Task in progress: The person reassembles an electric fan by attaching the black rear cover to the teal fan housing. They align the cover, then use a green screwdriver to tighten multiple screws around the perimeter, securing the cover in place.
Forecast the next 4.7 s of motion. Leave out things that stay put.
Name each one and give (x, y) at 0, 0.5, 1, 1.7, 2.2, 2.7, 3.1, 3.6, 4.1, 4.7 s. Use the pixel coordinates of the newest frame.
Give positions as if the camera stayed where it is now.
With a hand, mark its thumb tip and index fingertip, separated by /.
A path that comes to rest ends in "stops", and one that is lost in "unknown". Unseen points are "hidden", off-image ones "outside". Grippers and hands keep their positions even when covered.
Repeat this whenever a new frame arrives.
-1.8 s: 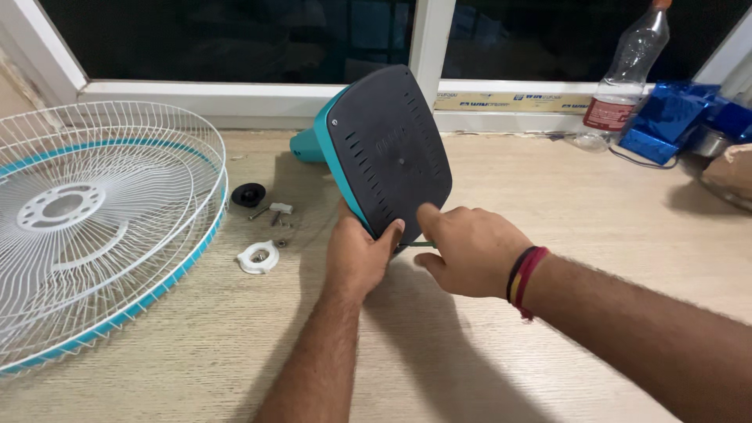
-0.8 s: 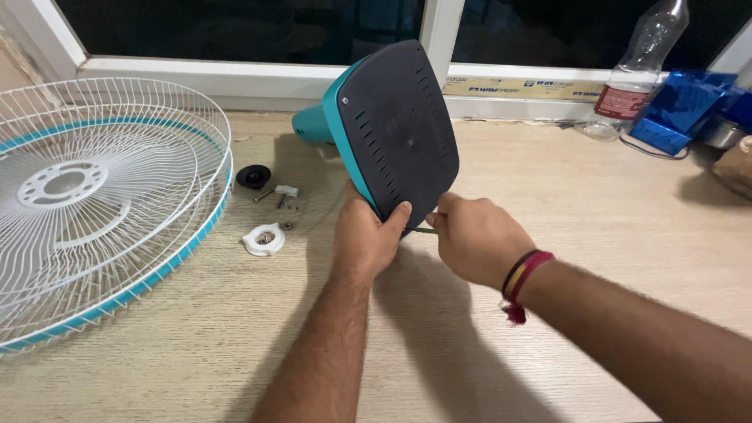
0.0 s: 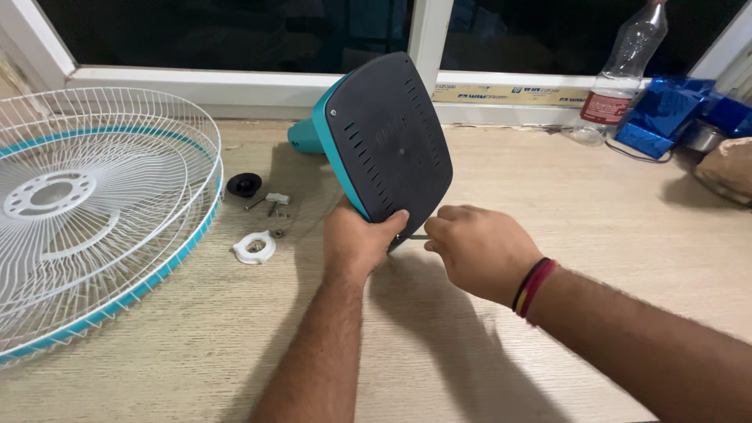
green screwdriver: (428, 237) (417, 234) (416, 236) (429, 236) (491, 234) (460, 216) (529, 205) stops
small silver screw: (398, 237) (401, 235) (402, 236) (402, 236) (405, 229) (407, 222) (410, 224) (410, 224) (410, 224) hidden
left hand: (403, 213)/(380, 194) (407, 213)/(387, 197) (407, 212)/(384, 197) (406, 215)/(385, 199) (421, 218)/(391, 201) (424, 247)/(348, 182) (300, 252)/(285, 216) (264, 254)/(248, 211) (306, 258)/(305, 239) (421, 221)/(377, 201)
right hand: (430, 243)/(433, 239) (425, 236)/(443, 240) (429, 241)/(437, 247) (429, 246)/(434, 248) (478, 241)/(475, 235) (462, 236)/(456, 219) (342, 264)/(338, 259) (286, 221)/(284, 211) (362, 249)/(358, 247) (482, 193)/(481, 194)

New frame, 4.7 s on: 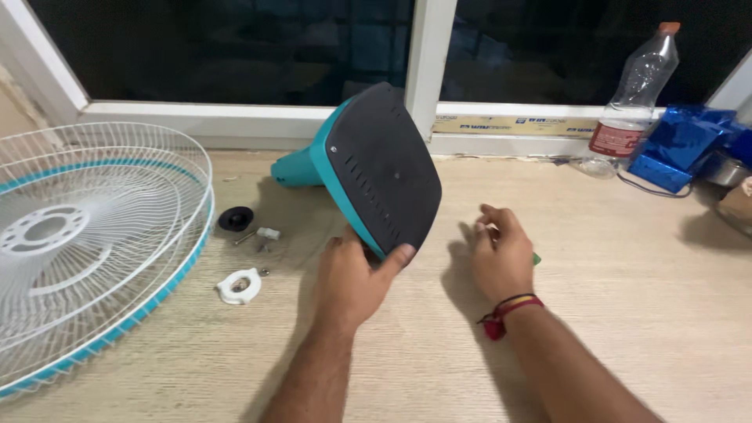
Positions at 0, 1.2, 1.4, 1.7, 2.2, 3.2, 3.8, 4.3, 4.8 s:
teal fan base with black cover: (377, 174) (367, 195) (368, 197) stops
green screwdriver: (533, 257) (533, 257) (533, 257) (533, 257) (533, 257) (533, 257) (533, 257) (501, 247) (451, 310)
small silver screw: hidden (317, 235) (319, 236) (323, 234) (325, 235) (328, 236) (329, 229) stops
small silver screw: hidden (417, 275) (406, 277) (396, 290) (390, 286) stops
left hand: (415, 256)/(374, 233) (363, 254)/(351, 228) (367, 261)/(358, 235) (377, 274)/(359, 248) (378, 278)/(364, 257) (379, 278)/(366, 251) (385, 281)/(366, 249) (383, 275)/(362, 237) (385, 275)/(371, 249)
right hand: (482, 227)/(481, 227) (424, 277)/(422, 276) (416, 282)/(407, 275) (406, 295)/(400, 288) (404, 293)/(396, 287) (404, 294)/(401, 282) (395, 294)/(395, 278) (484, 249)/(496, 243) (453, 296)/(441, 285)

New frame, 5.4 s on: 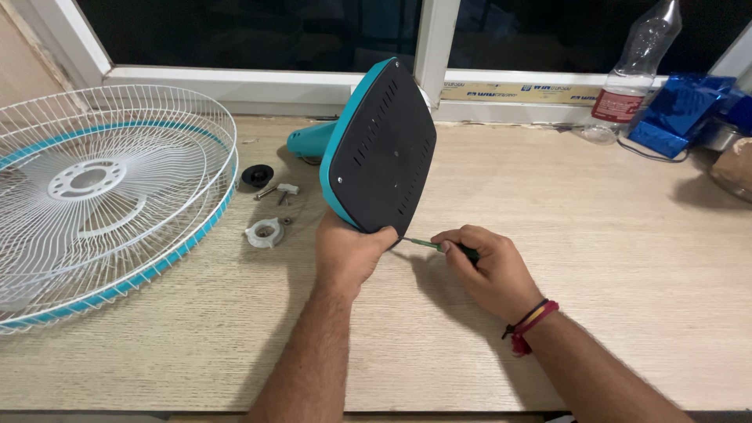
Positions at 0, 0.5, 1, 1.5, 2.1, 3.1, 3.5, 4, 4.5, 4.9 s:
right hand: (445, 248)/(433, 245) (445, 253)/(433, 242) (447, 255)/(432, 245) (442, 257)/(441, 249) (440, 247)/(444, 243) (439, 249)/(441, 246) (438, 254)/(443, 244) (436, 250)/(437, 249) (434, 251)/(439, 252) (425, 256)/(444, 246)

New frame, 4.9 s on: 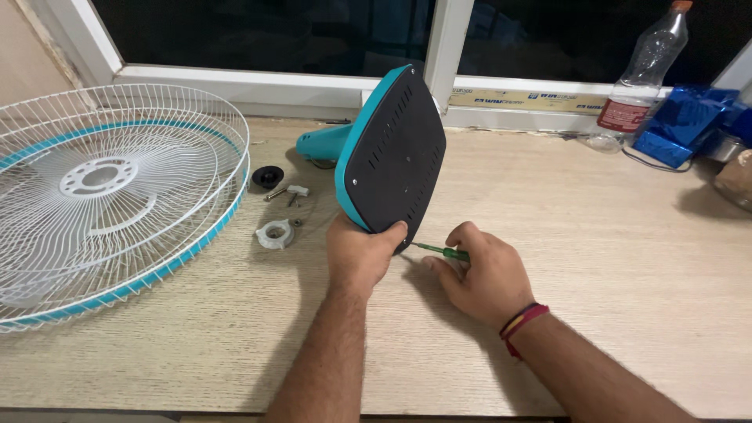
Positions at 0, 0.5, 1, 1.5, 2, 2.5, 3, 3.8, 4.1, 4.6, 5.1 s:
teal fan base with black cover: (392, 157) (391, 155) (390, 154) (392, 157) (392, 154) (392, 155) (392, 156) (393, 155) (394, 154) (410, 160) (475, 175)
green screwdriver: (449, 251) (446, 251) (428, 242) (426, 244) (427, 242) (432, 245) (441, 251) (424, 241) (447, 238) (494, 225) (542, 223)
small silver screw: (354, 182) (355, 179) (353, 177) (355, 182) (355, 179) (356, 179) (357, 179) (356, 176) (356, 176) (391, 168) (403, 163)
left hand: (404, 223)/(386, 206) (403, 224)/(387, 208) (402, 221)/(382, 201) (402, 224)/(385, 204) (403, 221)/(387, 204) (402, 224)/(384, 204) (404, 223)/(386, 201) (402, 225)/(387, 207) (404, 229)/(385, 205) (418, 240)/(390, 201) (427, 250)/(420, 198)
right hand: (434, 260)/(453, 251) (444, 254)/(446, 252) (444, 246)/(437, 252) (428, 248)/(441, 248) (439, 242)/(440, 250) (439, 250)/(436, 249) (437, 260)/(439, 264) (444, 240)/(435, 247) (442, 246)/(439, 256) (490, 232)/(488, 226) (500, 219)/(549, 177)

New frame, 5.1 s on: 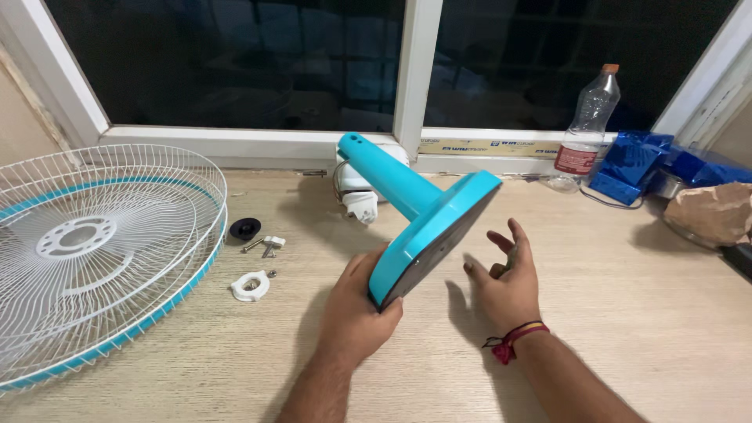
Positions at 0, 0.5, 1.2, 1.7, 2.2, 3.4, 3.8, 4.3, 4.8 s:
teal fan base with black cover: (429, 233) (420, 239) (401, 239) (401, 239) (401, 239) (401, 239) (401, 239) (407, 240) (391, 235)
green screwdriver: (505, 268) (503, 265) (468, 300) (514, 282) stops
small silver screw: (353, 231) (365, 225) (324, 236) (324, 236) (324, 236) (324, 236) (324, 236) (354, 240) (355, 207)
small silver screw: hidden hidden (324, 295) (324, 295) (324, 295) (324, 295) (324, 295) (344, 302) (308, 282)
left hand: (396, 300)/(388, 248) (372, 271)/(351, 244) (332, 292)/(284, 249) (240, 307)/(237, 266) (236, 293)/(234, 259) (242, 300)/(235, 262) (283, 301)/(287, 267) (371, 296)/(339, 270) (335, 264)/(325, 262)
right hand: (468, 264)/(511, 222) (478, 256)/(474, 240) (467, 300)/(469, 279) (300, 319)/(294, 281) (251, 276)/(267, 266) (310, 314)/(296, 297) (401, 334)/(373, 330) (480, 295)/(468, 291) (487, 288)/(476, 281)

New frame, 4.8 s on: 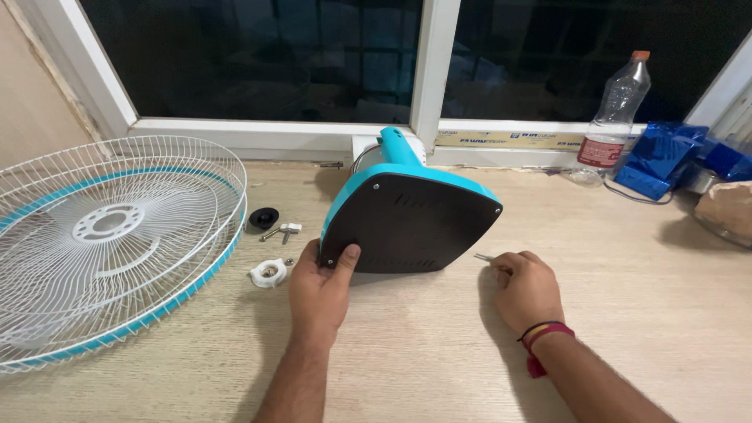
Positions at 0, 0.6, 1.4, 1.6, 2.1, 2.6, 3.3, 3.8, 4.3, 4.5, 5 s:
teal fan base with black cover: (410, 217) (415, 222) (434, 214) (438, 216) (455, 210) (455, 209) (454, 209) (451, 207) (452, 202) (455, 203) (471, 201)
green screwdriver: (486, 258) (486, 258) (486, 258) (486, 258) (486, 258) (486, 258) (486, 258) (486, 258) (547, 274) (551, 293) (514, 324)
small silver screw: (376, 186) (389, 172) (415, 140) (432, 141) (466, 132) (467, 135) (465, 136) (460, 135) (465, 129) (463, 131) (492, 133)
small silver screw: (329, 261) (326, 247) (350, 225) (353, 221) (373, 209) (373, 206) (373, 209) (370, 209) (372, 202) (375, 205) (397, 203)
small silver screw: hidden hidden hidden hidden (478, 293) (460, 297) (458, 294) (458, 292) (459, 285) (462, 287) (476, 286)
left hand: (355, 246)/(344, 245) (377, 246)/(355, 226) (422, 262)/(378, 222) (439, 273)/(401, 227) (458, 274)/(431, 251) (457, 271)/(428, 250) (456, 272)/(431, 251) (455, 268)/(426, 243) (459, 270)/(423, 242) (463, 271)/(424, 244) (476, 274)/(428, 249)
right hand: (505, 275)/(494, 268) (474, 277)/(472, 247) (491, 287)/(497, 272) (479, 292)/(490, 280) (484, 289)/(496, 294) (466, 297)/(487, 283) (465, 291)/(489, 278) (500, 285)/(516, 282) (553, 289)/(551, 257) (560, 302)/(546, 290) (501, 325)/(504, 314)

